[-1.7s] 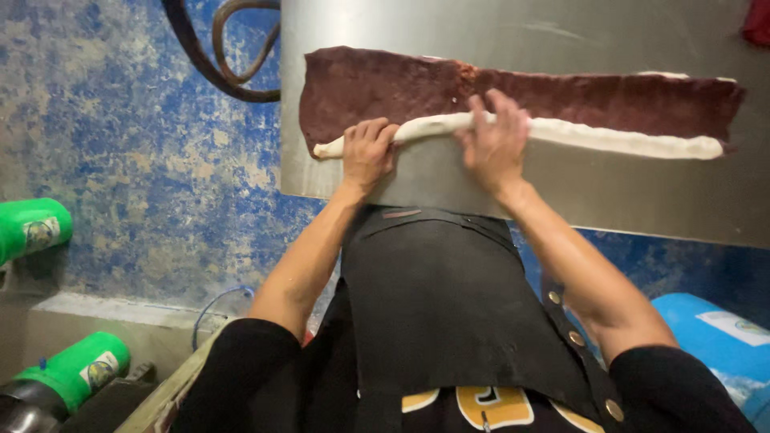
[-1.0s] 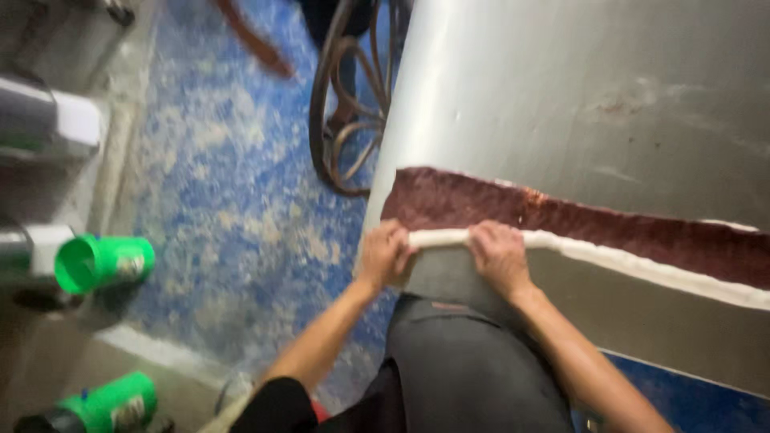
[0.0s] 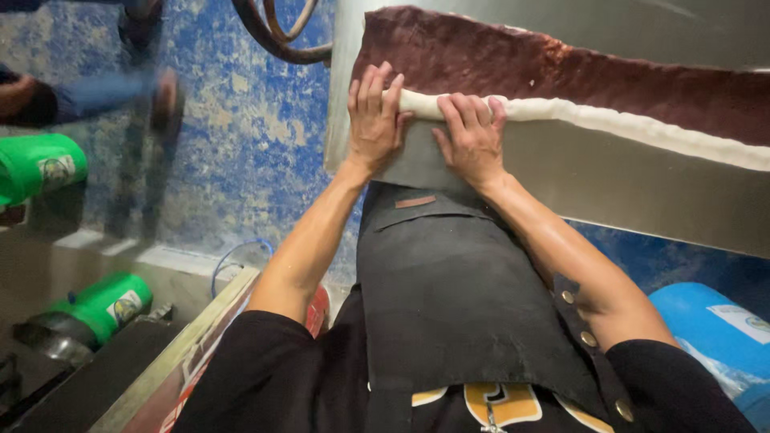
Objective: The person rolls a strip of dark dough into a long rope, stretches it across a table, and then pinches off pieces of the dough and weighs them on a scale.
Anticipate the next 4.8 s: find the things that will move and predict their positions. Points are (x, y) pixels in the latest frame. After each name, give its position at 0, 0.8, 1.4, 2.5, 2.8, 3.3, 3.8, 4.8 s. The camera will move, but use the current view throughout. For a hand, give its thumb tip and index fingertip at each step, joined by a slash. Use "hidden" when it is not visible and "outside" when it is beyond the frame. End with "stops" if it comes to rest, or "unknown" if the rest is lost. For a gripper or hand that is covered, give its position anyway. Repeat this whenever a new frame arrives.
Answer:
long white and dark brown dough roll: (565, 94) (558, 96) (562, 81) (558, 89) (554, 93) (538, 93) (539, 89) (546, 73)
left hand: (404, 110)/(391, 73) (419, 125)/(415, 99) (409, 101)/(405, 79) (355, 17)/(347, 6) (326, 33)/(299, 15) (325, 90)/(320, 68) (329, 65)/(330, 63) (358, 58)/(353, 42)
right hand: (433, 134)/(441, 102) (434, 101)/(439, 94) (431, 85)/(439, 84) (430, 81)/(436, 68) (428, 101)/(434, 82) (403, 84)/(408, 80) (367, 89)/(369, 74) (373, 48)/(381, 41)

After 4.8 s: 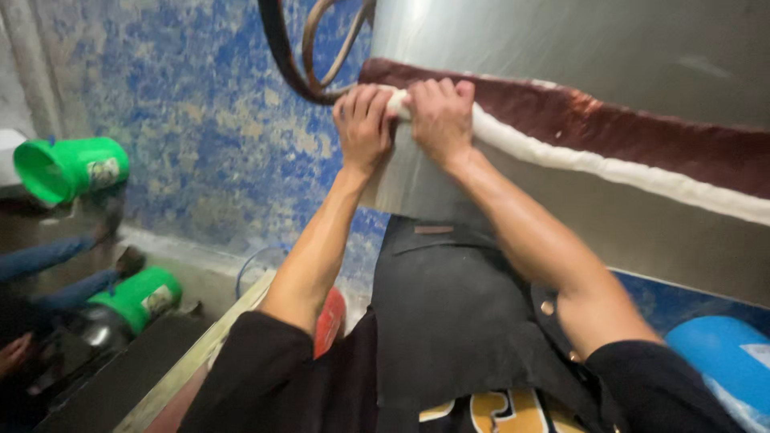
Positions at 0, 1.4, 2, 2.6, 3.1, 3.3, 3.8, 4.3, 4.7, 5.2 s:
long white and dark brown dough roll: (575, 137) (564, 144) (586, 147) (610, 139) (618, 152) (615, 150) (632, 156) (623, 162) (631, 161) (623, 167)
left hand: (390, 112)/(387, 97) (369, 71)/(362, 65) (383, 49)/(371, 50) (456, 111)/(455, 79) (447, 67)/(439, 72) (447, 75)/(432, 87) (503, 126)/(505, 97) (507, 103)/(504, 91) (486, 117)/(485, 92) (475, 95)/(474, 81)
right hand: (406, 105)/(414, 98) (408, 81)/(418, 82) (412, 81)/(429, 72) (474, 115)/(488, 90) (484, 78)/(497, 77) (481, 87)/(492, 94) (534, 145)/(557, 128) (545, 102)/(566, 90) (522, 111)/(545, 95) (523, 102)/(536, 93)

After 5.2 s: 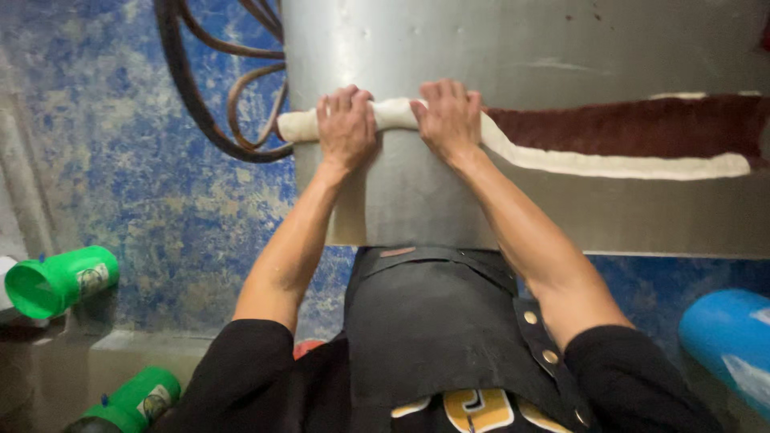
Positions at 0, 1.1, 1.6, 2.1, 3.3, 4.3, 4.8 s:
long white and dark brown dough roll: (511, 138) (533, 103) (527, 111) (529, 119) (544, 112) (591, 104) (581, 108)
left hand: (371, 105)/(368, 94) (476, 93)/(475, 83) (513, 115)/(513, 98) (539, 125)/(528, 116) (610, 109)/(598, 104) (676, 140)/(708, 107) (669, 141)/(695, 117)
right hand: (412, 103)/(423, 94) (503, 76)/(515, 74) (556, 129)/(567, 115) (561, 104)/(575, 112) (661, 89)/(678, 88) outside outside

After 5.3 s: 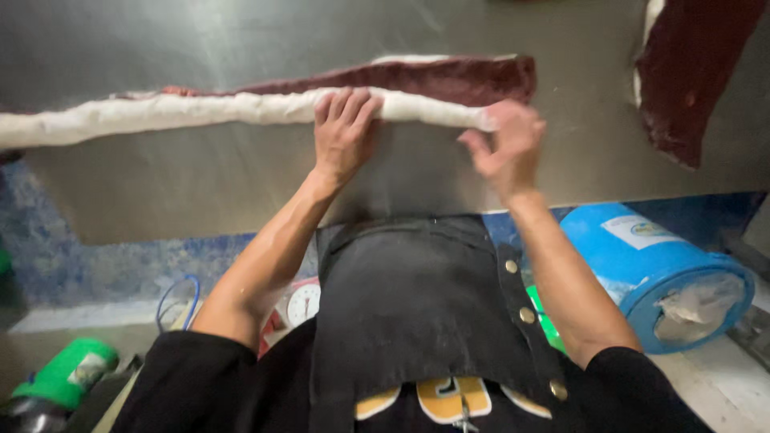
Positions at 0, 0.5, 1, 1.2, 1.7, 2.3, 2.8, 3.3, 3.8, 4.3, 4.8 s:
long white and dark brown dough roll: (259, 107) (257, 101) (247, 105) (247, 102) (245, 98) (243, 97) (247, 101) (253, 110) (255, 95) (263, 97) (269, 98)
left hand: (378, 118)/(377, 99) (408, 119)/(401, 97) (395, 95)/(384, 102) (376, 123)/(372, 90) (374, 96)/(363, 91) (361, 89)/(347, 85) (348, 65)/(337, 68) (380, 64)/(363, 36) (438, 60)/(437, 28) (453, 50)/(450, 19) (466, 53)/(458, 29)
right hand: (481, 126)/(497, 117) (454, 110)/(463, 90) (427, 95)/(441, 90) (436, 92)/(447, 76) (407, 89)/(423, 83) (395, 88)/(413, 78) (403, 58)/(419, 61) (386, 23)/(396, 28) (459, 60)/(466, 48) (458, 10)/(469, 16) (494, 27)/(494, 28)

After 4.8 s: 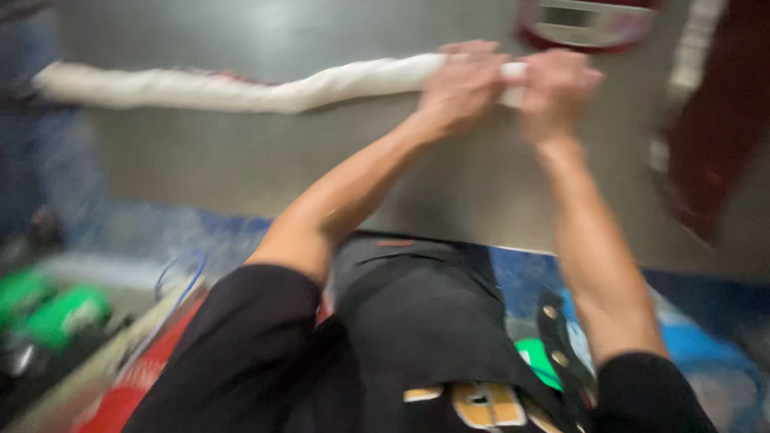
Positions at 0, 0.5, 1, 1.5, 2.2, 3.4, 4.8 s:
long white and dark brown dough roll: (310, 93) (301, 82) (340, 97) (294, 93) (262, 63) (230, 93) (197, 102)
left hand: (501, 86)/(498, 63) (521, 81)/(520, 32) (507, 198)/(495, 165) (280, 114)/(259, 74) unknown
right hand: (531, 67)/(531, 68) (539, 62)/(549, 47) (548, 171)/(558, 172) (308, 119)/(319, 76) (273, 34)/outside (105, 140)/(89, 101) (59, 148)/(54, 118)

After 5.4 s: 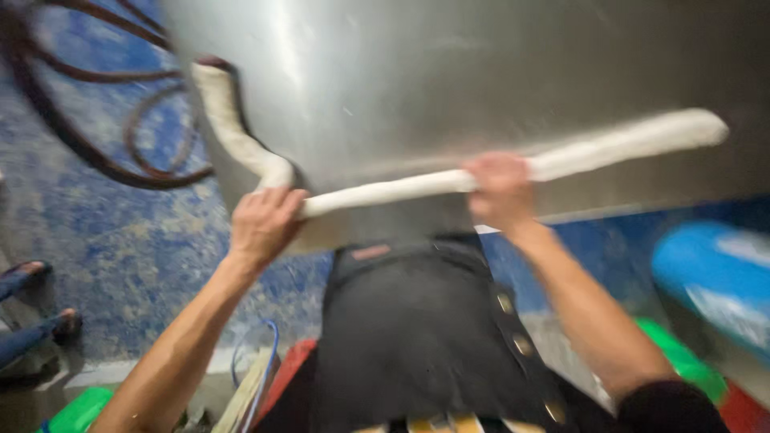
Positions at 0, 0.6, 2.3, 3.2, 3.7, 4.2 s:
long white and dark brown dough roll: (415, 186) (441, 197) (404, 206) (461, 224) (431, 222) (420, 217)
left hand: (317, 219)/(309, 195) (479, 194)/(470, 172) outside (661, 189)/(658, 184) (660, 189)/(663, 180) (644, 189)/(665, 159)
right hand: (480, 188)/(470, 162) (670, 131)/(674, 135) (655, 143)/(656, 136) (720, 158)/(719, 155) outside outside

